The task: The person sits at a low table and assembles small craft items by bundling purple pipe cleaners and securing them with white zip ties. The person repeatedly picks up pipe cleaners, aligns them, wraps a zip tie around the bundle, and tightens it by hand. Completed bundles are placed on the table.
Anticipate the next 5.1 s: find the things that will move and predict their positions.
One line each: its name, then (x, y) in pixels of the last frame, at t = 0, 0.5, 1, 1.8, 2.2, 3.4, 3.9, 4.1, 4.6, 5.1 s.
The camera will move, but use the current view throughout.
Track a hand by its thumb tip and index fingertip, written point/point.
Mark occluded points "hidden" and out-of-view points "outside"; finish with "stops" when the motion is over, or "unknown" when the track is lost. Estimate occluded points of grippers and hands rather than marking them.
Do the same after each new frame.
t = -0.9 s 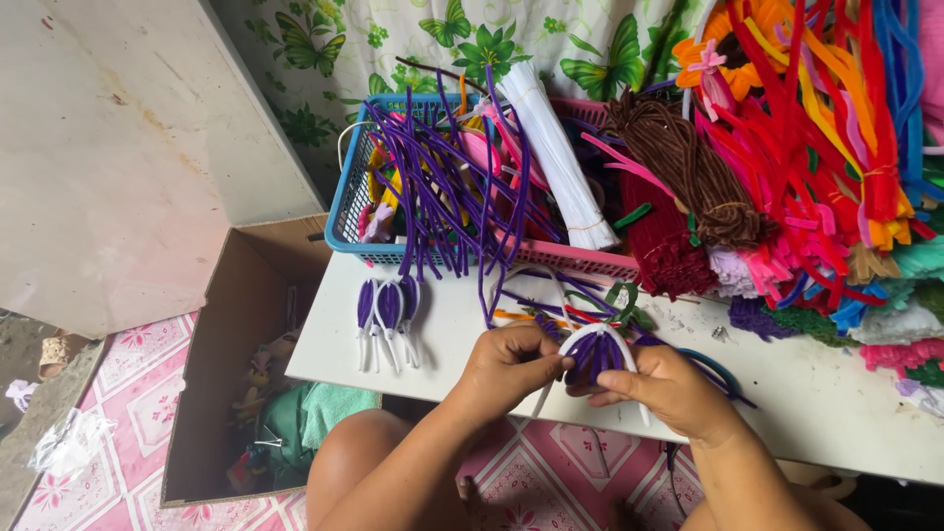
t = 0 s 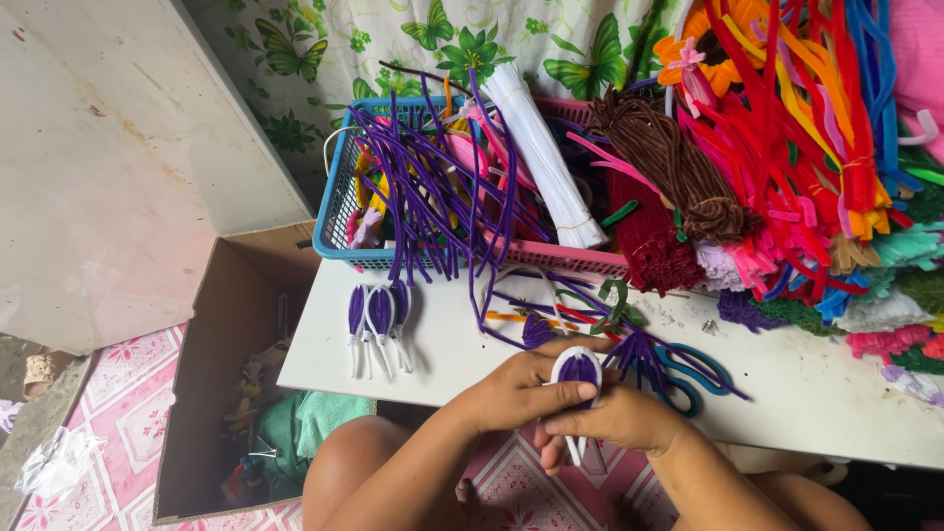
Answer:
purple pipe-cleaner petal with white rim: (577, 379) (573, 364) (567, 385) (555, 427) (552, 424) (548, 410) (555, 405) (555, 402) (580, 387) (579, 358)
left hand: (588, 393)/(610, 375) (585, 359)/(618, 355) (555, 394)/(554, 393) (592, 429)/(599, 445) (587, 427)/(597, 447) (573, 394)/(579, 406) (590, 391)/(592, 410) (586, 384)/(593, 404) (599, 403)/(581, 419) (569, 369)/(559, 383)
right hand: (547, 425)/(539, 439) (556, 407)/(548, 423) (599, 389)/(599, 397) (586, 408)/(571, 393) (588, 399)/(583, 385) (589, 387)/(596, 398) (603, 383)/(595, 379) (616, 360)/(610, 355) (584, 368)/(587, 362) (596, 362)/(605, 374)

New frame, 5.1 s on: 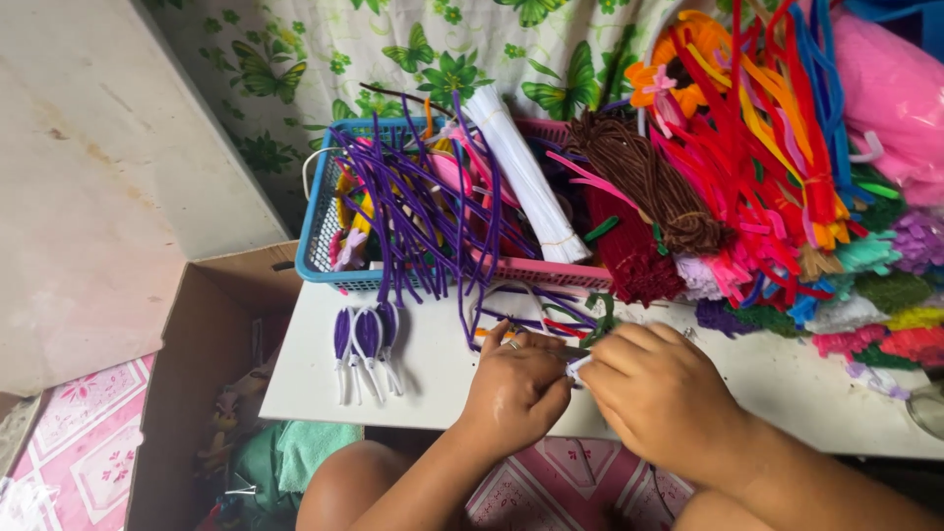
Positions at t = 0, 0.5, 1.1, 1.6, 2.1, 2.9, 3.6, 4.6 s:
purple pipe-cleaner petal with white rim: (571, 373) (558, 360) (549, 358) (535, 399) (548, 387) (565, 371) (567, 400) hidden
left hand: (561, 384)/(551, 398) (559, 370)/(548, 386) (558, 364)/(551, 389) (563, 372)/(558, 396) (548, 379)/(561, 387) (574, 381)/(567, 397) (573, 395)/(568, 403) (397, 274)/(400, 273)
right hand: (589, 377)/(598, 389) (586, 368)/(582, 369) (568, 352)/(564, 353) (548, 356)/(554, 354) (576, 390)/(585, 389) (573, 355)/(577, 360) (586, 365)/(569, 358) (654, 298)/(632, 298)

